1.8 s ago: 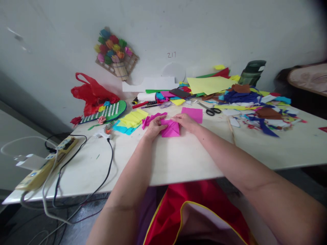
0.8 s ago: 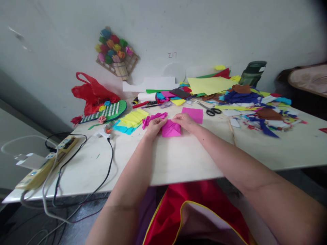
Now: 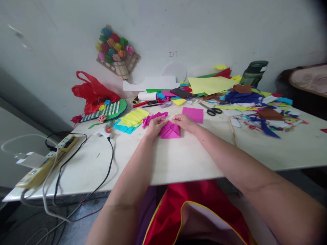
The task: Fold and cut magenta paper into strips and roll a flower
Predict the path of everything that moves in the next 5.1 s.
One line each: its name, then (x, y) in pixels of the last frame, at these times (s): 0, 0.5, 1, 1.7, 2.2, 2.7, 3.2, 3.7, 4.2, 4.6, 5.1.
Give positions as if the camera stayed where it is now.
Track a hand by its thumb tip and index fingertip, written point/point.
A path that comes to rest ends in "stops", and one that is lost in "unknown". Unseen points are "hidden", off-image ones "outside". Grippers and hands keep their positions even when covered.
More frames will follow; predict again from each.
left hand: (169, 121)/(166, 123) (169, 122)/(165, 119) (169, 124)/(164, 117) (170, 123)/(167, 118) (171, 123)/(168, 121) (171, 129)/(168, 116) (172, 131)/(167, 119) (172, 130)/(167, 124) (172, 131)/(168, 127) stops

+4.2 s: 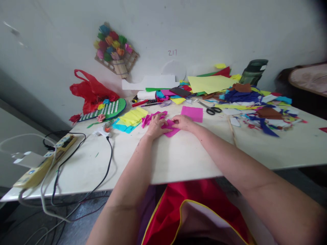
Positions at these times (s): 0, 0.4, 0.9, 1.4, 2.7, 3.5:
left hand: (171, 130)/(167, 126) (170, 130)/(167, 126) (170, 130)/(167, 127) (170, 130)/(165, 124) (170, 128)/(165, 126) (170, 124)/(165, 121)

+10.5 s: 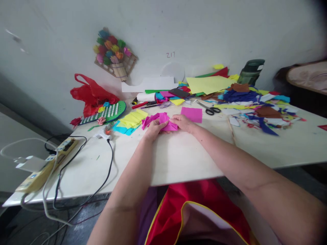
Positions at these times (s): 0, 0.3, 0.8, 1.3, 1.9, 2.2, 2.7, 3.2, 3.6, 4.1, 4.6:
left hand: (169, 122)/(170, 123) (170, 123)/(171, 123) (172, 124)/(172, 126) (171, 126)/(171, 127) (170, 126)/(169, 127) (171, 125)/(170, 125) (165, 120)/(167, 121) (164, 119)/(165, 119) (171, 127)/(171, 124) (167, 123)/(167, 120) (168, 124)/(166, 123)

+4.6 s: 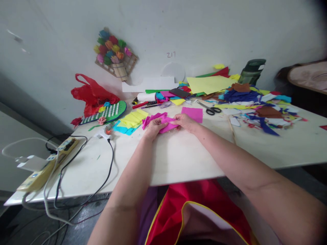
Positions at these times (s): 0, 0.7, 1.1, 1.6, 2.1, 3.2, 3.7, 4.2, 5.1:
left hand: (169, 124)/(166, 123) (168, 123)/(165, 122) (167, 123)/(165, 122) (167, 124)/(166, 122) (165, 122)/(166, 122) (168, 124)/(166, 119) (168, 125)/(166, 119) (162, 118)/(165, 118) (164, 122)/(165, 123)

